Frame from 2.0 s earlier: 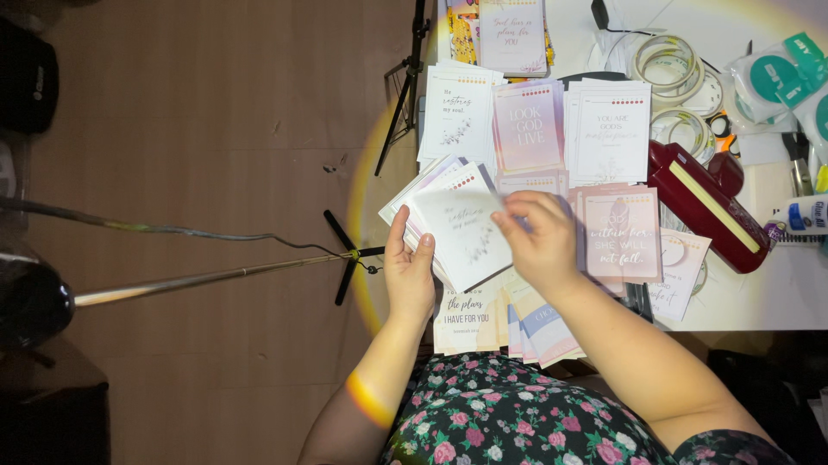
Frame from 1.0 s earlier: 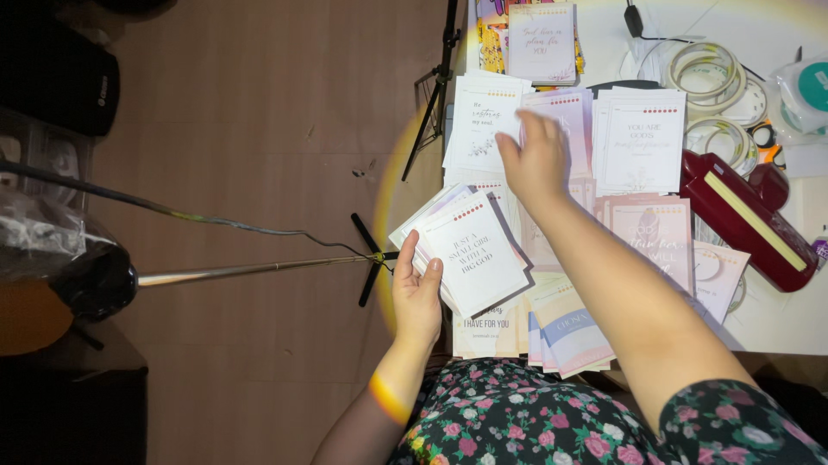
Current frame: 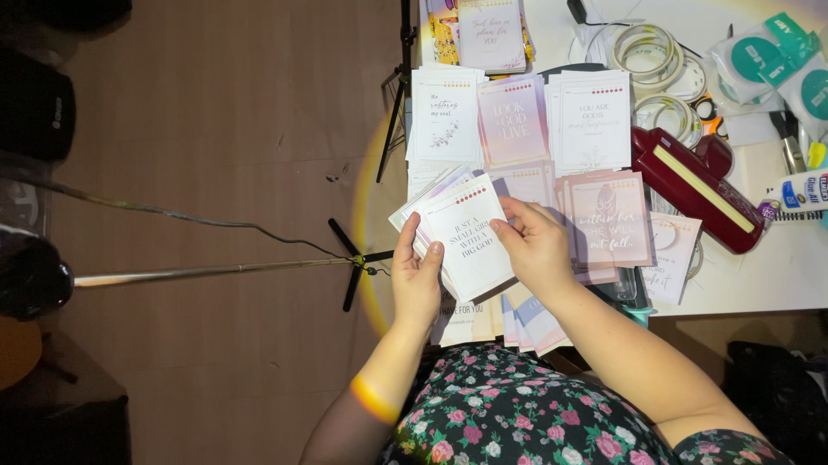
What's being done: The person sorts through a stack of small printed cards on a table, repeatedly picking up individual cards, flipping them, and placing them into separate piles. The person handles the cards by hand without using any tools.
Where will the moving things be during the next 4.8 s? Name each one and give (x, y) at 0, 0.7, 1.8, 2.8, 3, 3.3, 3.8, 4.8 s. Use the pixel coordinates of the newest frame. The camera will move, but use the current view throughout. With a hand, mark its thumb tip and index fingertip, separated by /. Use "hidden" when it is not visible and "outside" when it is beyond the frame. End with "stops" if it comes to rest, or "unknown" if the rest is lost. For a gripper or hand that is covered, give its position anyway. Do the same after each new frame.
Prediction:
stack of printed cards: (455, 232) (439, 215) (430, 268) (439, 247) (446, 248) (463, 244) (468, 246) (462, 236)
white 'Just a small girl' card: (471, 236) (473, 242) (451, 200) (442, 184) stops
white 'You are God's masterpiece' card: hidden hidden (445, 272) (598, 119) stops
pink gradient 'Look to God' card: hidden hidden hidden (446, 249) (452, 248) (470, 244) (477, 247) (461, 255)
left hand: (436, 244)/(412, 216) (444, 244)/(439, 224) (404, 282)/(394, 261) (419, 264)/(405, 241) (426, 263)/(411, 238) (438, 259)/(394, 230) (448, 261)/(402, 229) (462, 266)/(454, 249)
right hand: (498, 222)/(504, 200) (494, 239)/(496, 223) (472, 216)/(477, 198) (622, 117)/(625, 119) (620, 115)/(634, 121) (574, 143)/(590, 126) (505, 239)/(511, 214) (475, 282)/(473, 263)

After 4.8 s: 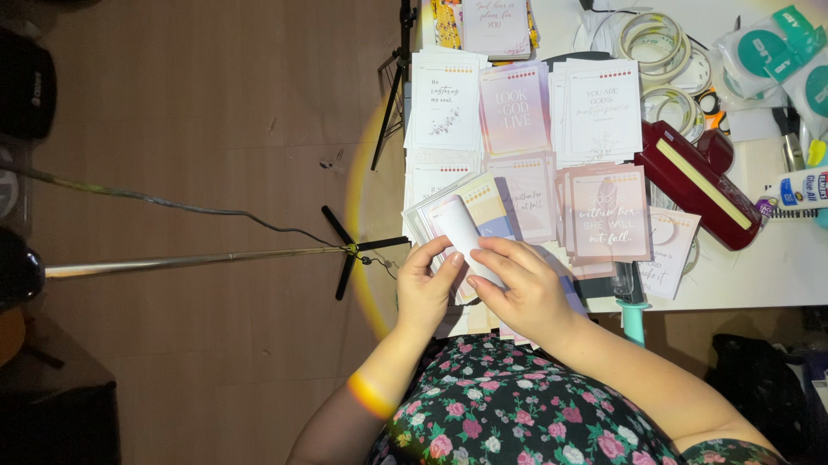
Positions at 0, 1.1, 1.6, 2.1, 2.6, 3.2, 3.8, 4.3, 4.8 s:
stack of printed cards: (459, 226) (445, 230) (464, 231) (456, 235) (431, 253) (458, 263) (490, 273) (489, 267) (490, 252)
pink gradient 'Look to God' card: (459, 245) (515, 105) stops
blue striped 'Chosen' card: (486, 214) (442, 226) (480, 224) (516, 260) (551, 307) (558, 317) (581, 282) stops
pale pink 'God is within her' card: hidden hidden hidden hidden (441, 257) (469, 267) (501, 279) (500, 275) (493, 265)
left hand: (459, 257)/(451, 239) (417, 247)/(383, 218) (440, 248)/(404, 214) (446, 257)/(410, 222) (406, 269)/(365, 240) (434, 276)/(396, 242) (467, 283)/(431, 242) (471, 277)/(477, 261) (501, 286)/(488, 265)
right hand: (473, 274)/(472, 253) (513, 142)/(525, 116) (504, 224)/(509, 200) (531, 237)/(542, 212) (565, 289)/(579, 257) (557, 283)/(579, 257) (527, 278)/(539, 248) (524, 281)/(535, 256) (502, 299)/(505, 271)

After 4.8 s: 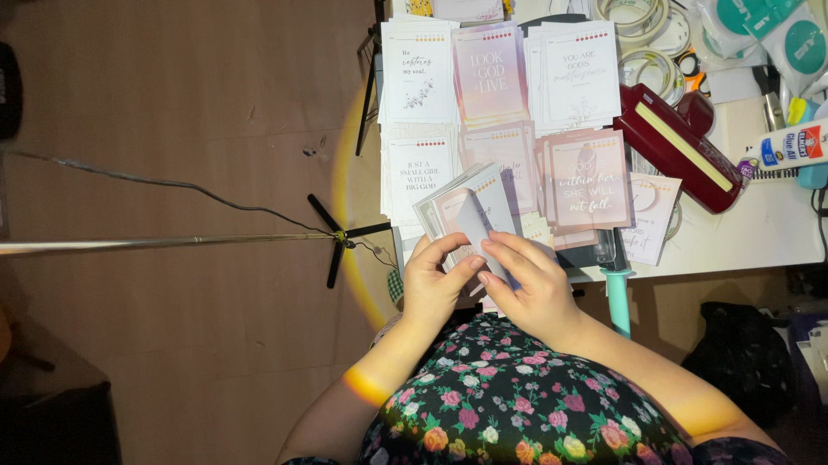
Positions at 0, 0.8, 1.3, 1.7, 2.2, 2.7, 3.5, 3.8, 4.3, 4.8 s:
stack of printed cards: (468, 225) (465, 221) (422, 236) (423, 235) (419, 234) (422, 235) (436, 235) (443, 237) (444, 238) (453, 235)
pale pink 'God is within her' card: (468, 235) (480, 235) (494, 186) (498, 166) (502, 148) stops
mauve feather card: hidden (506, 192) (463, 245) (469, 237) (477, 227) (629, 158) (580, 179) (458, 228) (502, 205) (570, 178)
white floral 'He restores my soul' card: hidden hidden hidden (430, 235) (426, 234) (430, 235) (442, 234) (446, 236) (452, 240) (460, 233)
left hand: (480, 258)/(467, 238) (462, 246)/(459, 231) (414, 248)/(403, 223) (400, 248)/(388, 223) (403, 247)/(391, 222) (399, 247)/(388, 223) (409, 248)/(410, 227) (430, 246)/(426, 229) (429, 247)/(423, 227) (431, 244)/(402, 207)
right hand: (480, 270)/(482, 242) (485, 274)/(499, 244) (527, 205)/(527, 211) (524, 184)/(538, 160) (482, 273)/(481, 260) (618, 207)/(613, 212) (590, 209)/(582, 208) (455, 278)/(455, 276) (511, 244)/(510, 244) (539, 229)/(558, 212)

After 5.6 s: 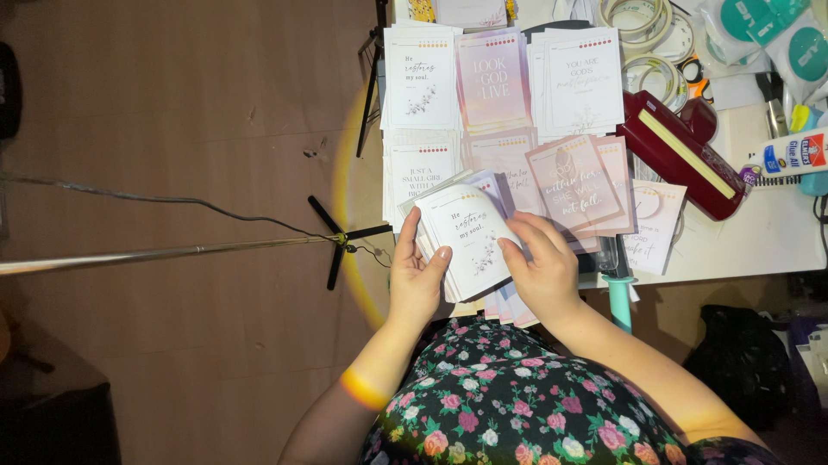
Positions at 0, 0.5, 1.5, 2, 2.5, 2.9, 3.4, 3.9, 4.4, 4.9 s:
stack of printed cards: (463, 238) (444, 233) (413, 231) (439, 217) (456, 218) (467, 212) (485, 218) (492, 218) (478, 221) (454, 233)
white floral 'He restores my soul' card: (472, 240) (486, 223) (412, 90) (441, 82) stops
pink gradient 'Look to God' card: hidden hidden (408, 224) (445, 211) (472, 213) (485, 207) (511, 219) (528, 208) (541, 163) (515, 48)
white 'Just a small girl' card: hidden hidden hidden hidden hidden hidden hidden hidden (487, 219) (462, 229)
left hand: (445, 250)/(411, 211) (440, 244)/(411, 208) (392, 248)/(369, 221) (418, 231)/(388, 201) (434, 231)/(404, 199) (443, 222)/(412, 190) (463, 220)/(435, 186) (470, 219)/(442, 186) (449, 226)/(421, 194) (426, 241)/(396, 212)
right hand: (503, 236)/(509, 221) (521, 214)/(518, 226) (446, 93)/(460, 60) (469, 205)/(477, 178) (490, 206)/(499, 182) (472, 270)/(482, 233) (497, 273)/(502, 243) (518, 259)/(514, 242) (559, 191)/(556, 198) (513, 90)/(511, 96)

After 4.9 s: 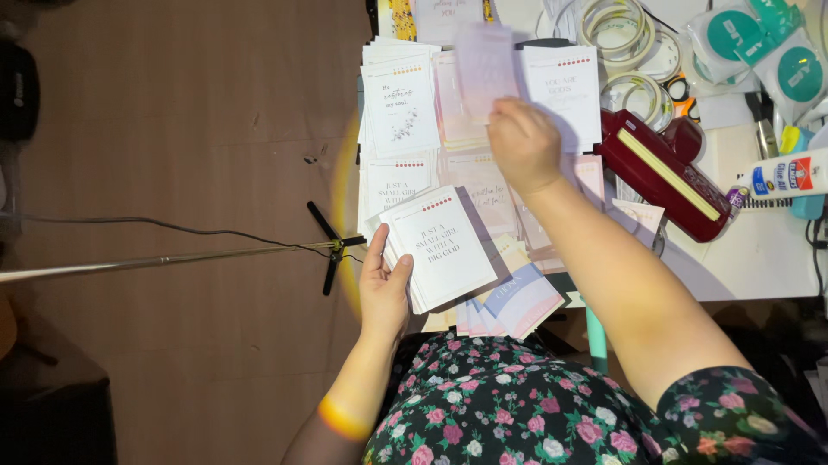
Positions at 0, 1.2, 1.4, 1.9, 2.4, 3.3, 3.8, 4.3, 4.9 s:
stack of printed cards: (435, 249) (456, 239) (455, 241) (457, 247) (403, 261) (431, 241) (456, 241) (461, 244) (460, 233)
pink gradient 'Look to God' card: (488, 74) (463, 108) stops
white 'Just a small girl' card: (442, 247) (463, 238) (461, 240) (453, 229) (457, 141) (406, 176) stops
white 'You are God's masterpiece' card: hidden hidden hidden (462, 278) (409, 261) (438, 238) (465, 241) (473, 240) (614, 55)
left hand: (407, 257)/(379, 227) (430, 242)/(407, 206) (431, 242)/(408, 207) (424, 251)/(398, 215) (371, 273)/(345, 245) (403, 245)/(377, 209) (429, 240)/(406, 205) (446, 247)/(416, 205) (432, 242)/(406, 206)
right hand: (497, 110)/(494, 117) (465, 298)/(466, 269) (467, 298)/(468, 271) (498, 253)/(497, 255) (470, 184)/(476, 180) (433, 305)/(431, 267) (465, 301)/(465, 266) (461, 309)/(469, 259) (630, 106)/(623, 74)

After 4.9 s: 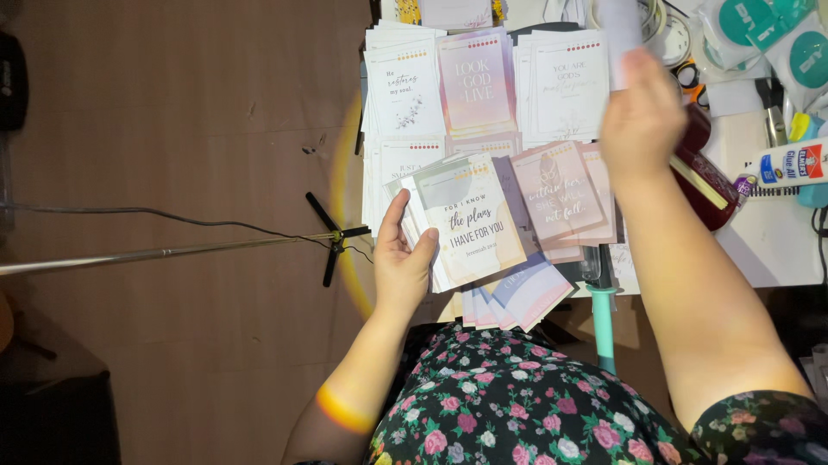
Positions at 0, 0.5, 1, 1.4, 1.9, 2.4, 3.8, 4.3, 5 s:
stack of printed cards: (461, 222) (462, 220) (465, 227) (381, 210) (366, 214) (420, 230) (452, 233) (445, 233) (360, 211)
white 'You are God's masterpiece' card: (621, 32) (570, 80) stops
'The plans I have for you' card: (474, 220) (474, 217) (475, 224) (465, 230) (419, 279) (418, 306) stops
white floral 'He restores my soul' card: hidden hidden hidden (390, 211) (376, 212) (427, 229) (461, 231) (458, 231) (436, 209)
left hand: (432, 231)/(405, 194) (436, 229)/(403, 191) (443, 231)/(413, 192) (361, 224)/(318, 190) (337, 230)/(293, 198) (394, 225)/(395, 204) (422, 224)/(437, 220) (419, 227)/(431, 215) (344, 229)/(299, 202)
right hand: (636, 87)/(630, 53) (500, 199)/(510, 165) (484, 280)/(478, 263) (471, 279)/(475, 275) (401, 317)/(420, 315) (435, 298)/(439, 263) (460, 249)/(490, 178) (456, 249)/(478, 179) (469, 221)/(476, 182)

